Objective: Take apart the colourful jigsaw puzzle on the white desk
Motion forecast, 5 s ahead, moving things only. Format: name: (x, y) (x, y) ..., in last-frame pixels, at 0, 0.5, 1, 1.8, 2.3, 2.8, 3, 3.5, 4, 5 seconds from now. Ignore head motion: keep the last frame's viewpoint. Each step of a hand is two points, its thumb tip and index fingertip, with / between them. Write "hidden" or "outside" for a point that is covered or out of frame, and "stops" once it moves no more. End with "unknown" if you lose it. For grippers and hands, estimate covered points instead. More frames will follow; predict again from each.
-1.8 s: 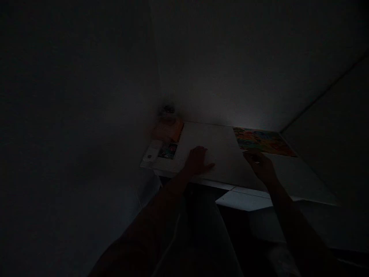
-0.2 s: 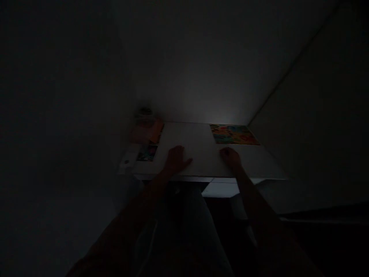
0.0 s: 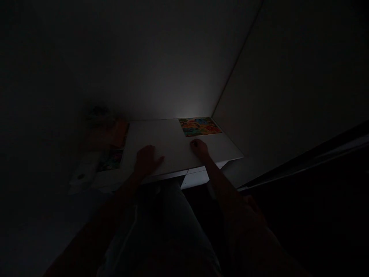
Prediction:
colourful jigsaw puzzle: (199, 126) (199, 126) (199, 126) (199, 126) (199, 126) (194, 139) stops
left hand: (161, 156)/(153, 147) (158, 158)/(149, 145) (105, 150)/(104, 143) (142, 160)/(135, 149) (143, 159)/(133, 149) (143, 159)/(132, 150) (144, 159)/(133, 150) (143, 159)/(134, 151) (137, 161)/(138, 157) (137, 158)/(140, 156)
right hand: (191, 144)/(190, 144) (191, 146)/(191, 146) (191, 146)/(191, 146) (190, 144)/(189, 143) (194, 137)/(196, 133) (190, 157)/(191, 147) (189, 159)/(190, 149) (191, 155)/(191, 146) (191, 153)/(193, 145) (187, 152)/(183, 146)

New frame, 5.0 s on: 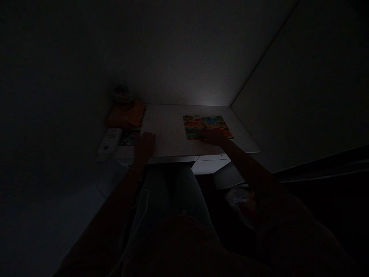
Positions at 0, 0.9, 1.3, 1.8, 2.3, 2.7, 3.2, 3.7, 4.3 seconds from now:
colourful jigsaw puzzle: (207, 126) (210, 128) (210, 128) (209, 129) (205, 136) (204, 135) (204, 136) (204, 133) (210, 133)
large green-backed puzzle section: hidden hidden hidden hidden hidden hidden hidden (186, 141) (187, 129)
left hand: (153, 138)/(155, 137) (172, 136)/(169, 139) (164, 130)/(163, 139) (165, 128)/(163, 139) (163, 127)/(161, 139) (161, 127)/(160, 139) (160, 126)/(159, 139) (158, 126)/(158, 138) (162, 130)/(160, 137)
right hand: (201, 139)/(197, 133) (191, 137)/(198, 131) (191, 137)/(196, 131) (186, 149)/(189, 137) (195, 156)/(195, 148) (195, 158)/(198, 146) (186, 155)/(188, 147) (186, 146)/(185, 143) (190, 126)/(188, 128)

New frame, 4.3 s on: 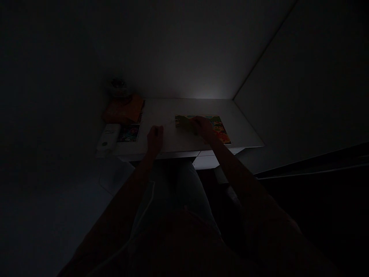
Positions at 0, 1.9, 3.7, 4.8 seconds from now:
colourful jigsaw puzzle: (212, 128) (212, 128) (212, 128) (199, 128)
clear plastic bag: (167, 129) (172, 118) (167, 113) hidden
large green-backed puzzle section: (187, 124) (191, 98) (169, 123) hidden
left hand: (162, 125)/(159, 133) (173, 109)/(172, 98) (160, 102)/(159, 89) unknown
right hand: (190, 121)/(189, 122) (189, 87)/(189, 91) (181, 112)/(175, 110) (204, 149)/(202, 142)

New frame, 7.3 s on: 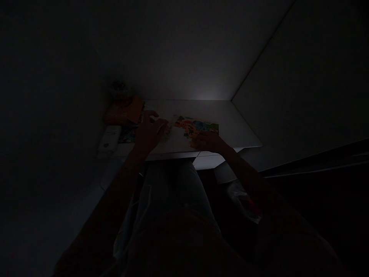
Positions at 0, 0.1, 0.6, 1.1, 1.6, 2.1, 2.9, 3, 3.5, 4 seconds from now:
colourful jigsaw puzzle: (198, 129) (198, 129) (198, 129) (198, 129) (198, 127) (193, 126) (190, 130) stops
small orange puzzle section: (196, 142) (196, 142) (201, 133) (180, 103) hidden hidden hidden hidden hidden hidden
small green-backed puzzle section: hidden hidden hidden hidden hidden hidden (198, 145) (198, 144) (176, 103) hidden
right hand: (195, 145)/(193, 142) (195, 145)/(193, 141) (201, 135)/(196, 133) (186, 104)/(183, 97) (208, 134)/(207, 130) (186, 147)/(192, 135) (195, 145)/(191, 144) (194, 143)/(192, 142) (178, 108)/(178, 106) (201, 147)/(200, 136)

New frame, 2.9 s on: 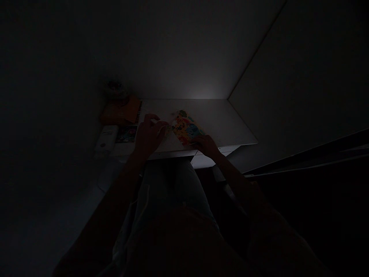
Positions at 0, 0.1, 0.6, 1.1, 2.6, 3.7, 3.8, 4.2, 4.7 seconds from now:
clear plastic bag: (167, 129) (167, 128) (167, 128) (164, 129) (166, 129) (158, 128) (159, 129) stops
small green-backed puzzle section: (195, 144) (195, 143) (172, 102) hidden hidden hidden hidden hidden hidden
green-backed puzzle corner section: hidden hidden (200, 141) (202, 140) (171, 108) hidden hidden hidden hidden
left hand: (165, 127)/(165, 124) (164, 127)/(165, 124) (165, 127)/(167, 125) (163, 127)/(164, 119) (164, 126)/(167, 123) (153, 126)/(152, 124) (153, 125)/(151, 124) (155, 126)/(153, 124) (157, 126)/(156, 125)
right hand: (192, 144)/(189, 142) (192, 142)/(189, 141) (174, 107)/(174, 106) (199, 146)/(197, 135) (168, 107)/(171, 102) (184, 148)/(187, 136) (181, 151)/(186, 136) (174, 153)/(176, 138) (188, 150)/(183, 143)

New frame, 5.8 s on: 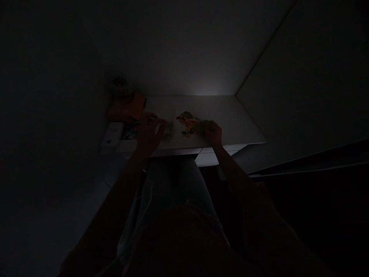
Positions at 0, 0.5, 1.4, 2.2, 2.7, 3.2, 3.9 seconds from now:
wide green-backed puzzle section: (205, 128) (206, 102) (164, 91) hidden hidden hidden hidden
blue puzzle section: hidden (203, 129) hidden (204, 129) (202, 129) (203, 130) (204, 114)
right hand: (203, 123)/(203, 124) (205, 96)/(204, 100) (153, 89)/(156, 93) (202, 130)/(213, 124) (196, 134)/(207, 124) (195, 132)/(204, 122) (199, 108)/(206, 106)

